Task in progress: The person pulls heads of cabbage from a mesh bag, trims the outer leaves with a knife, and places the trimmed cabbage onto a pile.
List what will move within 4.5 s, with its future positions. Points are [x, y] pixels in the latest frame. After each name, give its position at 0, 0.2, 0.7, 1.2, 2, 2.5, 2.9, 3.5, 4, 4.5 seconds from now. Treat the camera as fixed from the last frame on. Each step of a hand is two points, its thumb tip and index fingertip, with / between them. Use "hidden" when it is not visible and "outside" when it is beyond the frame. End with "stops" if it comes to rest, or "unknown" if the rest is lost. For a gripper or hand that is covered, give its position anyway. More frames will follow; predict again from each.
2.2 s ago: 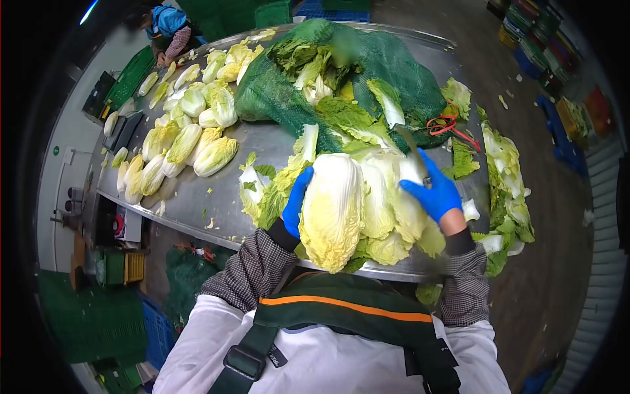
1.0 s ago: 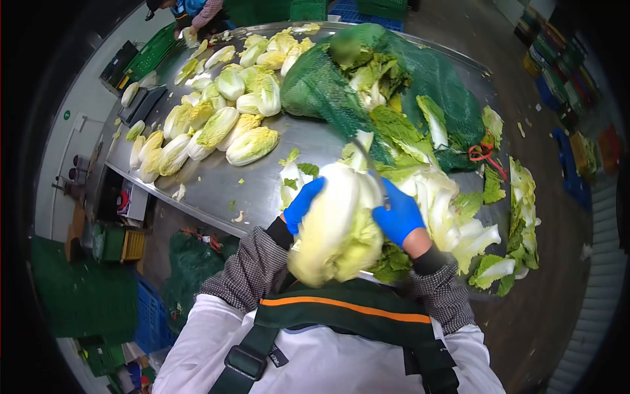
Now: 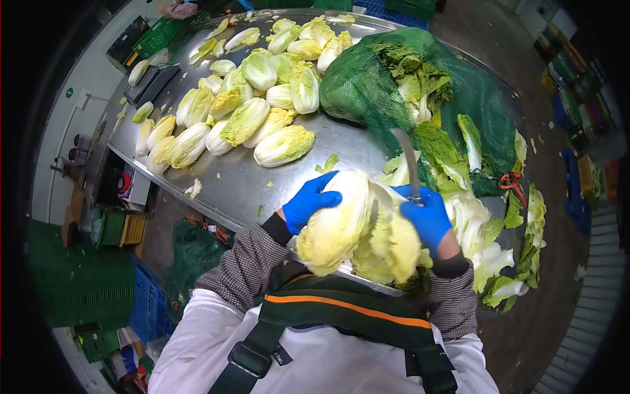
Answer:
curved knife: [409, 163] [419, 193] [405, 185] [400, 188] [406, 212] [345, 159] [306, 128] [307, 93] [297, 66] [284, 42]
pale yellow napa cabbage: [335, 221] [336, 220] [363, 212] [372, 210] [373, 224] [364, 212] [252, 153] [223, 98] [209, 84] [194, 72]
yellow cabbage heart: [285, 146] [285, 146] [285, 146] [285, 146] [285, 146] [285, 146] [285, 146] [282, 141] [279, 120] [263, 84]
light green cabbage heart: [245, 121] [245, 121] [245, 121] [245, 121] [245, 121] [245, 121] [245, 121] [245, 121] [231, 93] [221, 64]
yellow cabbage heart: [270, 125] [270, 125] [270, 125] [270, 125] [270, 125] [270, 125] [270, 125] [270, 125] [259, 98] hidden
white cabbage heart: [219, 139] [219, 139] [219, 139] [219, 139] [219, 139] [219, 139] [219, 139] [219, 139] [216, 125] [208, 100]
left hand: [340, 197]/[354, 180] [331, 186]/[363, 189] [383, 204]/[382, 184] [385, 201]/[383, 178] [401, 234]/[395, 196] [365, 205]/[364, 175] [226, 145]/[248, 140] [270, 161]/[278, 127] [256, 119]/[263, 104] [245, 97]/[250, 77]
right hand: [401, 207]/[395, 192] [413, 206]/[422, 193] [394, 225]/[405, 194] [400, 227]/[413, 190] [426, 235]/[431, 217] [394, 200]/[389, 188] [300, 153]/[307, 145] [299, 105]/[305, 108] [287, 78]/[293, 81] [274, 51]/[279, 55]

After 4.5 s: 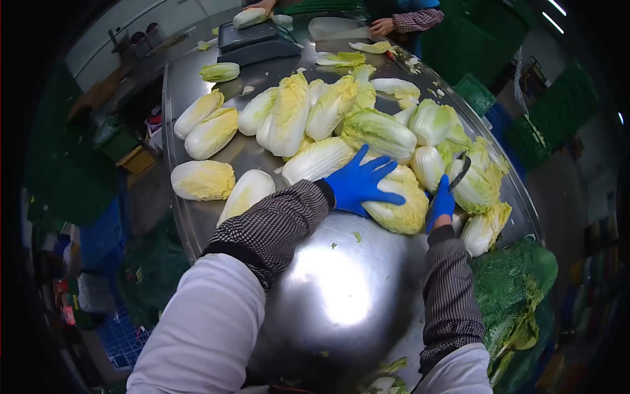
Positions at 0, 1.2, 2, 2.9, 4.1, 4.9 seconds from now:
curved knife: [460, 172] [384, 238] [483, 358] hidden outside hidden
green mesh bag: [507, 305] [507, 305] [507, 305] [507, 305] [479, 316] [486, 305]
yellow cabbage heart: [397, 200] [345, 240] [340, 294] hidden hidden hidden
large pale cabbage heart: [246, 199] [246, 215] stops
left hand: [372, 215]/[403, 202] [330, 235]/[333, 203] [305, 277]/[349, 275] outside/[429, 388] [430, 384]/[422, 370] [502, 345]/[495, 344]
right hand: [444, 175]/[438, 175] [350, 286]/[370, 280] [428, 369]/[437, 365] outside outside [501, 355]/[502, 342]

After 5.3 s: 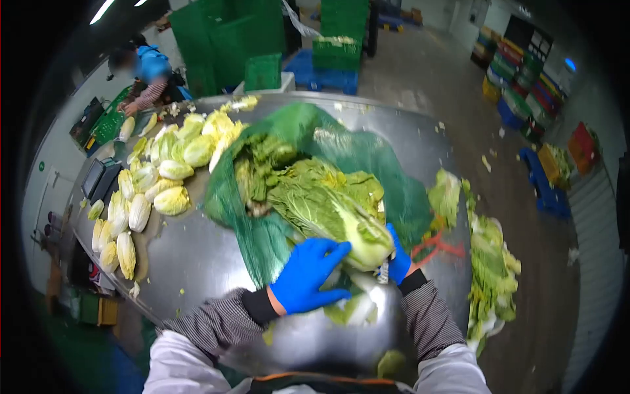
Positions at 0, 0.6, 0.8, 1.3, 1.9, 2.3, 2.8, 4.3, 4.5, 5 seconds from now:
curved knife: hidden [408, 305] [397, 299] [378, 306] [432, 312] [417, 322] hidden [413, 325] [413, 327] [439, 333]
green and yellow napa cabbage: [335, 217] [348, 299] [347, 295] [353, 297] [393, 303] [391, 326] [385, 315] [379, 332] [374, 328] [411, 331]
left hand: [344, 293]/[350, 246] [345, 317]/[340, 274] [347, 308]/[335, 264] [350, 310]/[342, 269] [397, 296]/[396, 284] [397, 334]/[391, 294] [388, 331]/[383, 297] [380, 310]/[392, 301] [390, 307]/[395, 285] [424, 330]/[423, 308]
right hand: [388, 226]/[360, 230] [399, 328]/[398, 318] [391, 325]/[392, 316] [373, 315]/[374, 312] [427, 329]/[424, 332] [406, 333]/[398, 335] [420, 338]/[419, 334] [395, 338]/[407, 332] [389, 343]/[406, 332] [421, 345]/[438, 328]

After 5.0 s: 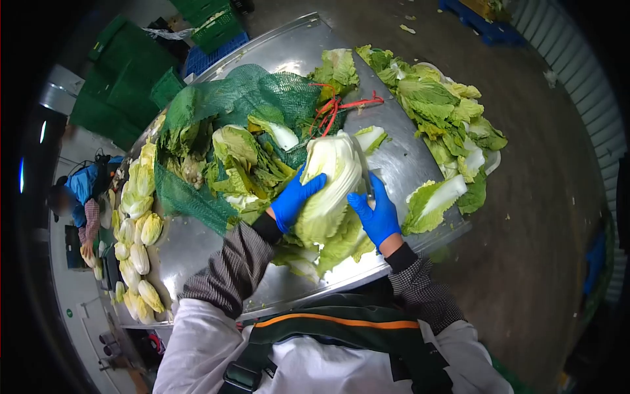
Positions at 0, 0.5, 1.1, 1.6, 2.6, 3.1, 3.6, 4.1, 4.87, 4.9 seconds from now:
curved knife: [366, 177] [334, 181] [275, 179] [298, 176] [278, 211] [275, 209] [275, 199] [275, 190] [303, 181] [310, 180]
green and yellow napa cabbage: [328, 190] [304, 196] [297, 209] [282, 209] [292, 227] [296, 227] [299, 236] [290, 227] [287, 238] [285, 238]
left hand: [326, 179]/[329, 162] [273, 213]/[280, 187] [263, 235]/[270, 207] [221, 220]/[246, 204] [241, 221]/[259, 204] [259, 237]/[257, 205] [246, 228]/[271, 214] [239, 217]/[265, 206] [236, 229]/[261, 219] [233, 229]/[259, 220]
right hand: [346, 199]/[367, 174] [317, 200]/[331, 170] [285, 223]/[290, 183] [299, 216]/[310, 174] [267, 237]/[275, 196] [271, 243]/[277, 198] [323, 206]/[313, 183] [272, 231]/[284, 200] [312, 218]/[309, 193] [321, 212]/[318, 188]

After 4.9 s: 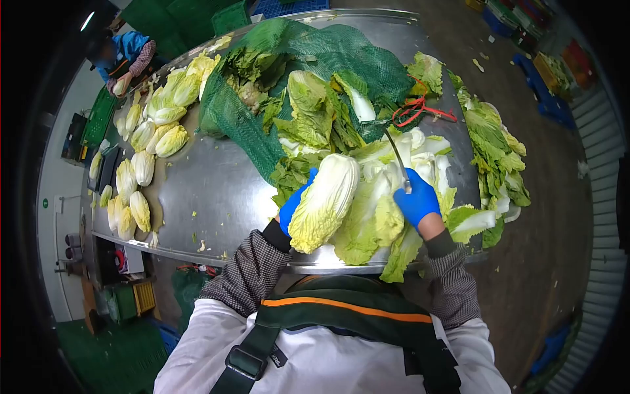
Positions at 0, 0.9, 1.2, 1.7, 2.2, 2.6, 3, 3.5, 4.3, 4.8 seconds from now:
curved knife: [398, 158] [332, 202] [314, 213] [367, 177] [423, 140] [386, 128] [436, 142] [414, 146] [423, 160] [407, 155]
green and yellow napa cabbage: [324, 202] [239, 200] [190, 149] stops
leafy green napa cabbage: [313, 108] [313, 108] [313, 108] [319, 110] [333, 121] [341, 129] [358, 128] [375, 153] [382, 162] [379, 163]
heap of loose cabbage leaves: [386, 192] [386, 192] [383, 187] [459, 155] [482, 154] stops
left hand: [309, 170]/[340, 172] [213, 183]/[238, 179] [208, 135]/[237, 137] [316, 93]/[306, 100] [305, 117]/[300, 113] [341, 102]/[333, 105] [359, 137]/[337, 98] [369, 174]/[363, 130] [370, 162]/[367, 144] [341, 141]/[329, 110]
right hand: [397, 190]/[399, 168] [330, 203]/[347, 167] [328, 237]/[326, 205] [429, 188]/[437, 161] [415, 164]/[417, 154] [379, 145]/[386, 137] [421, 164]/[420, 157] [419, 162]/[419, 158] [412, 159]/[417, 159] [392, 165]/[412, 151]

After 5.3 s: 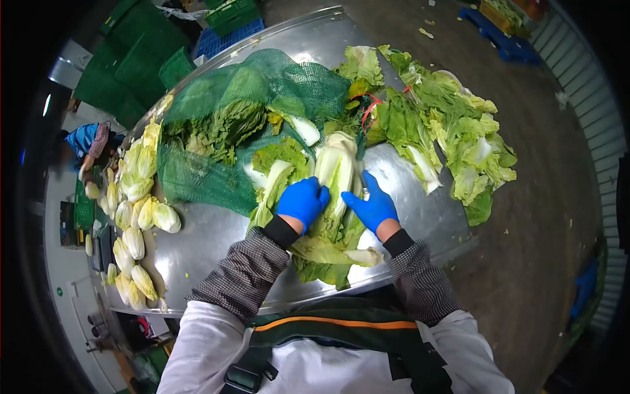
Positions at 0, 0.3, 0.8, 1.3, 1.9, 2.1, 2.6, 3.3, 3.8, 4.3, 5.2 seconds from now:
curved knife: [348, 168] [345, 167] [359, 172] [341, 168] [321, 164] [329, 164] [341, 162] [305, 175] [294, 203] [319, 176] [322, 179]
leafy green napa cabbage: [333, 187] [333, 189] [331, 197] [318, 198] [319, 195] [321, 198] [311, 205] [290, 225] [293, 226] [297, 220] [269, 228]
left hand: [326, 189]/[315, 192] [322, 192]/[315, 190] [321, 196]/[310, 194] [287, 194]/[288, 195] [317, 180]/[294, 170] [306, 181]/[292, 172] [288, 200]/[295, 185] [287, 233]/[274, 189] [303, 245]/[273, 197] [292, 226]/[280, 185] [228, 210]/[268, 199]
right hand: [349, 197]/[367, 173] [347, 202]/[359, 176] [360, 208]/[361, 185] [374, 210]/[390, 178] [332, 188]/[339, 175] [343, 180]/[347, 171] [359, 169]/[359, 159] [297, 219]/[314, 181] [331, 223]/[330, 214] [321, 211]/[326, 183] [331, 186]/[332, 174]

